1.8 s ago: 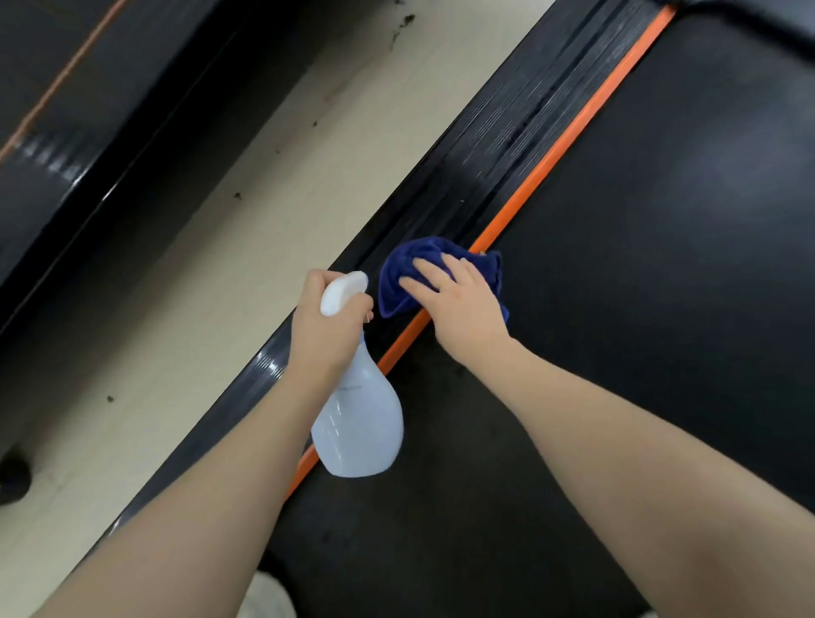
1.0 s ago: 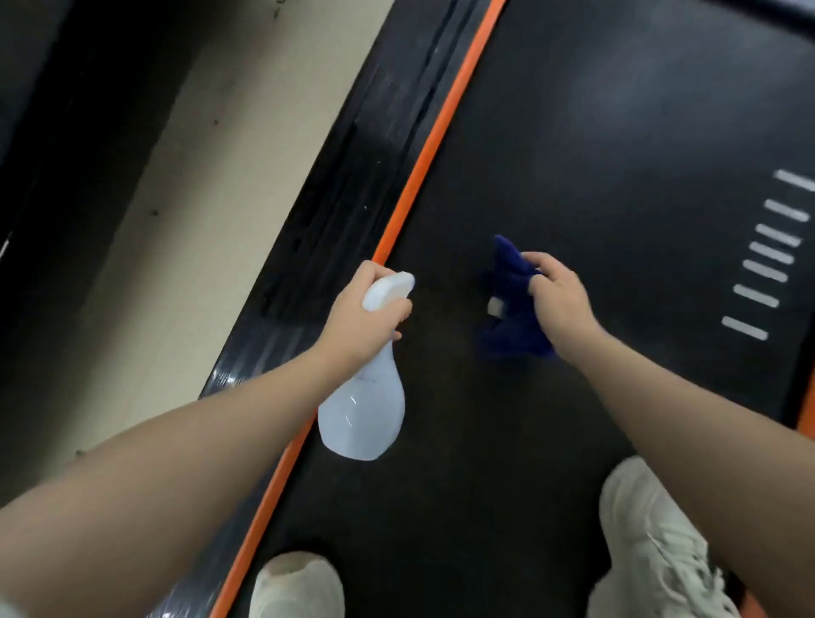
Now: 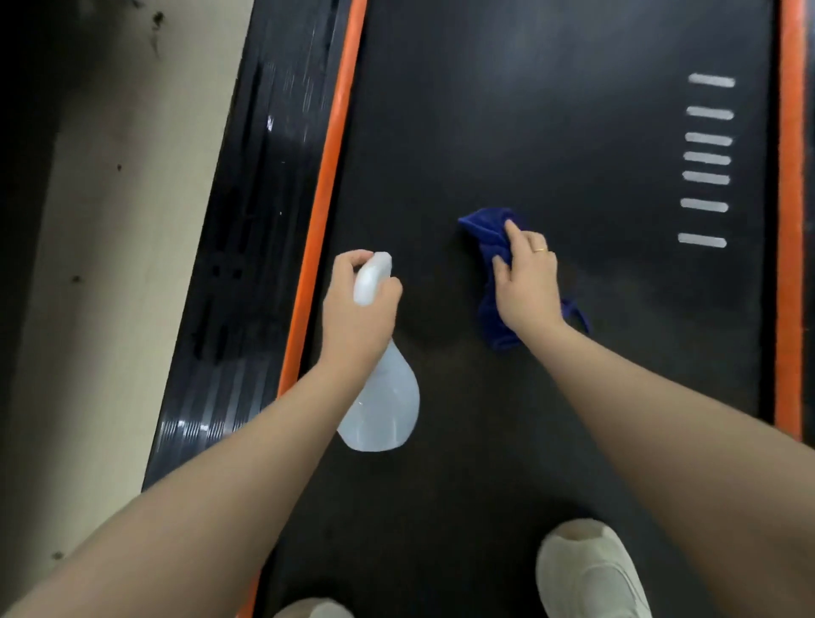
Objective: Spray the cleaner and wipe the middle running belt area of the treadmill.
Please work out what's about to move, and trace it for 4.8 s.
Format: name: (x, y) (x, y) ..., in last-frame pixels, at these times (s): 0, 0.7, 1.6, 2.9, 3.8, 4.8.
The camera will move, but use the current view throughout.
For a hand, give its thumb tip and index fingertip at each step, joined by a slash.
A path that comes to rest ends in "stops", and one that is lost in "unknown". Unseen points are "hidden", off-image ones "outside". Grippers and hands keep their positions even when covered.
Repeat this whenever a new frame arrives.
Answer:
white translucent spray bottle: (381, 376) (307, 392) (327, 401) (310, 401) (342, 407) (504, 404)
dark blue cleaning cloth: (497, 274) (396, 264) (418, 285) (376, 308) (450, 277) (661, 350)
left hand: (392, 279)/(376, 253) (298, 304)/(279, 285) (330, 308)/(312, 287) (300, 310)/(280, 296) (362, 324)/(352, 294) (562, 322)/(554, 297)
right hand: (499, 255)/(512, 220) (383, 272)/(355, 239) (413, 317)/(390, 282) (352, 303)/(324, 284) (454, 298)/(436, 257) (656, 329)/(642, 294)

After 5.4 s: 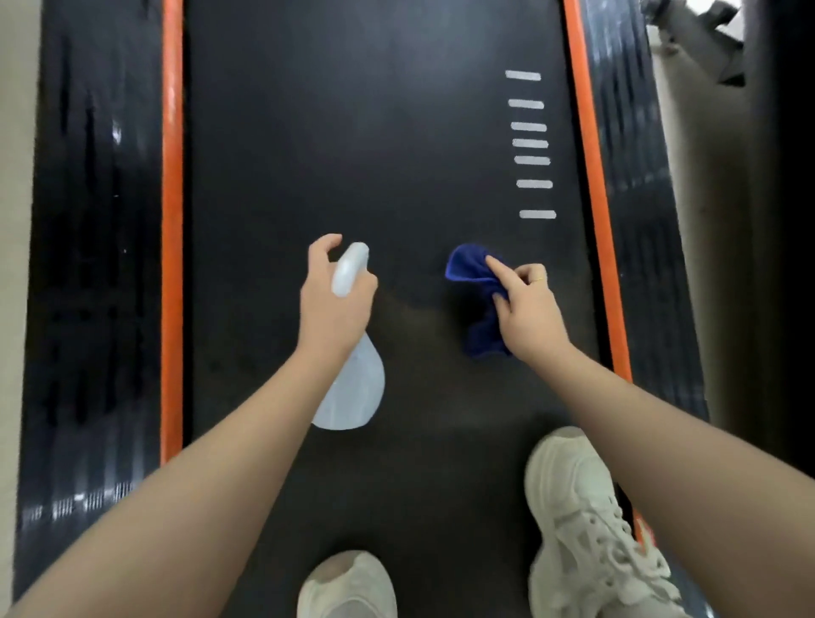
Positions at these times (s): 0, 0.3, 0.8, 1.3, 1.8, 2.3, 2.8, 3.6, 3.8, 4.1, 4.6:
white translucent spray bottle: (353, 359) (337, 344) (342, 349) (346, 353) (365, 360) (414, 352) (457, 346) (497, 355) (507, 374) (518, 398) (409, 435)
dark blue cleaning cloth: (481, 299) (415, 309) (405, 271) (434, 258) (455, 320) (489, 307) (523, 245) (540, 261) (576, 256) (611, 294) (472, 301)
left hand: (366, 270)/(344, 235) (343, 260)/(333, 238) (352, 271)/(336, 242) (365, 279)/(362, 248) (412, 289)/(403, 259) (447, 279)/(441, 253) (491, 278)/(486, 253) (528, 283)/(521, 269) (543, 314)/(536, 295) (563, 325)/(548, 308) (401, 346)/(361, 319)
right hand: (499, 290)/(491, 253) (376, 341)/(361, 300) (392, 283)/(368, 253) (431, 266)/(413, 234) (454, 314)/(425, 282) (498, 299)/(467, 271) (535, 237)/(511, 207) (568, 264)/(544, 237) (604, 247)/(586, 217) (639, 282)/(623, 256) (474, 290)/(459, 263)

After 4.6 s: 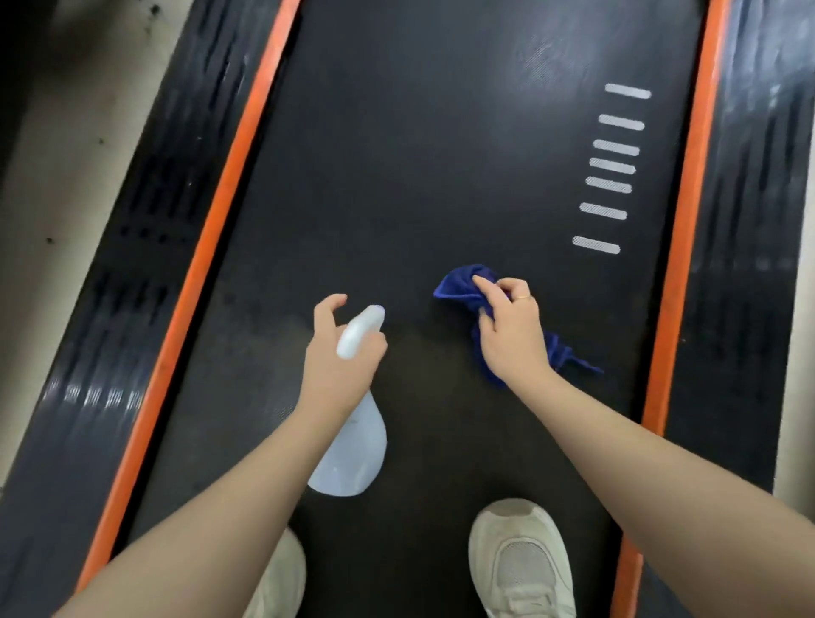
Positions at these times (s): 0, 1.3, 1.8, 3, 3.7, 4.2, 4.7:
white translucent spray bottle: (354, 420) (464, 358) (480, 371) (462, 374) (472, 386) (442, 384) (442, 398)
dark blue cleaning cloth: (484, 316) (552, 362) (576, 348) (551, 357) (594, 333) (548, 354) (578, 315)
left hand: (377, 331)/(349, 293) (505, 275)/(499, 257) (539, 305)/(534, 278) (504, 289)/(492, 277) (526, 304)/(516, 289) (489, 300)/(477, 293) (490, 313)/(480, 299)
right hand: (488, 305)/(482, 273) (577, 376)/(549, 333) (608, 359)/(580, 324) (555, 375)/(523, 350) (602, 370)/(590, 334) (555, 367)/(529, 338) (612, 332)/(585, 304)

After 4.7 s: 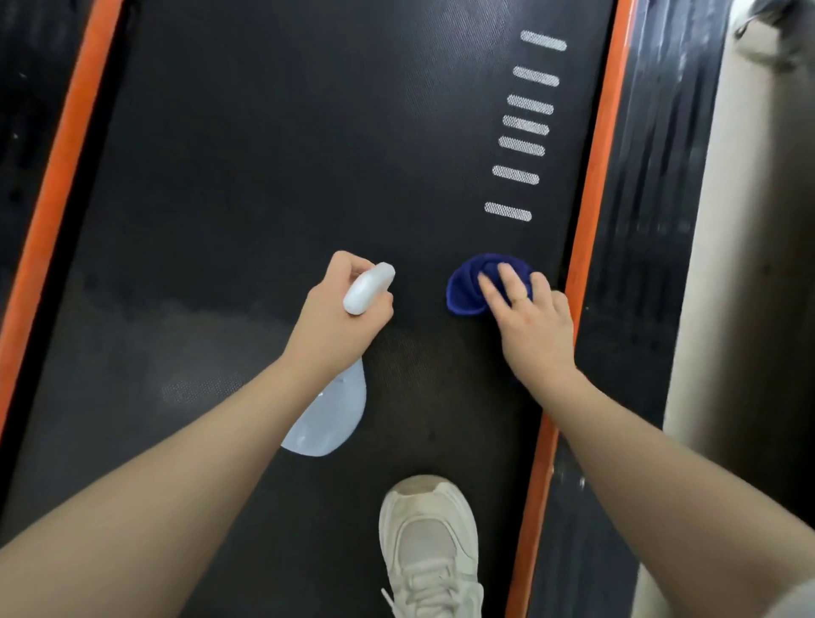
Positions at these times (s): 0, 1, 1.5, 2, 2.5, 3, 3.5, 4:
white translucent spray bottle: (334, 385) (341, 388) (295, 412) (163, 465) (109, 459) (74, 471) outside outside
dark blue cleaning cloth: (490, 287) (499, 324) (476, 269) (352, 271) (291, 288) (263, 316) (166, 321) (165, 261)
left hand: (386, 289)/(375, 274) (403, 299)/(390, 281) (340, 309)/(327, 302) (192, 354)/(176, 348) (77, 350)/(64, 354) (117, 345)/(99, 335) outside outside
right hand: (521, 303)/(498, 275) (522, 354)/(518, 320) (485, 282)/(468, 239) (346, 291)/(332, 239) (293, 286)/(259, 247) (255, 294)/(237, 251) (136, 344)/(102, 316) (135, 235)/(117, 194)

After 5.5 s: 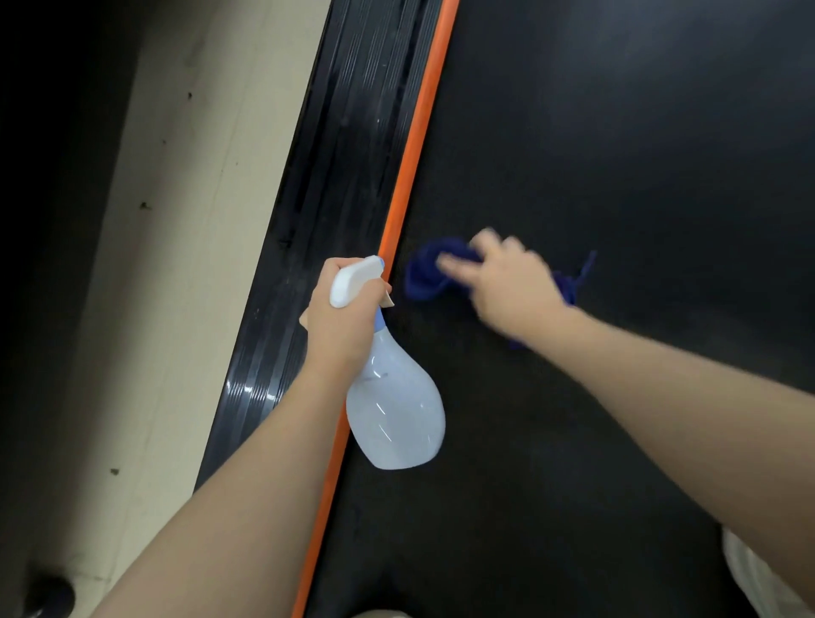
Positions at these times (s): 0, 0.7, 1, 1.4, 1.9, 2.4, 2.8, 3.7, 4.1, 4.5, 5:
white translucent spray bottle: (387, 376) (353, 401) (338, 456) (320, 499) (312, 505) (320, 522) (331, 513) (534, 476) (519, 472) (468, 441) (455, 430)
dark blue cleaning cloth: (471, 278) (472, 349) (425, 308) (343, 251) (316, 300) (320, 377) (346, 372) (672, 312) (648, 318) (517, 343) (531, 288)
left hand: (385, 277)/(379, 265) (305, 312)/(292, 304) (288, 374)/(249, 366) (257, 420)/(217, 417) (234, 444)/(213, 456) (236, 462)/(215, 476) (256, 436)/(236, 442) (581, 362)/(553, 357) (514, 361)/(493, 361) (451, 335)/(432, 340) (438, 327)/(424, 330)
right hand: (470, 276)/(443, 244) (459, 318)/(443, 281) (420, 294)/(405, 245) (312, 265)/(290, 235) (276, 360)/(257, 336) (327, 440)/(294, 446) (364, 400)/(321, 405) (685, 295)/(702, 266) (666, 284)/(655, 254) (511, 368)/(467, 353) (527, 308)/(487, 289)

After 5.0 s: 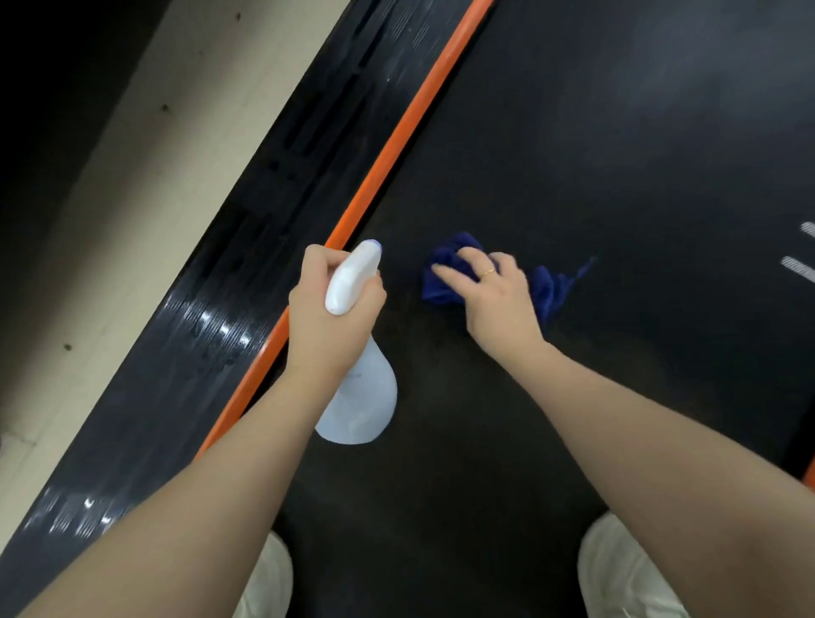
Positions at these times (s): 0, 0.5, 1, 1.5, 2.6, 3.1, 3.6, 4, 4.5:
white translucent spray bottle: (359, 367) (381, 372) (397, 357) (404, 368) (475, 441) (597, 523) (589, 471) (531, 424) (516, 418)
dark blue cleaning cloth: (484, 278) (559, 300) (525, 351) (537, 353) (643, 402) (788, 541) (733, 427) (647, 355) (571, 382)
left hand: (374, 274)/(357, 270) (442, 284)/(422, 281) (477, 284)/(460, 276) (485, 299)/(471, 289) (556, 384)/(547, 374) (703, 468)/(687, 442) (655, 387)/(644, 353) (570, 339)/(565, 310) (542, 328)/(532, 301)
right hand: (475, 294)/(445, 267) (531, 321)/(518, 275) (491, 360)/(488, 302) (515, 354)/(488, 302) (670, 395)/(648, 347) outside (735, 421)/(767, 394) (621, 350)/(633, 305) (545, 414)/(522, 369)

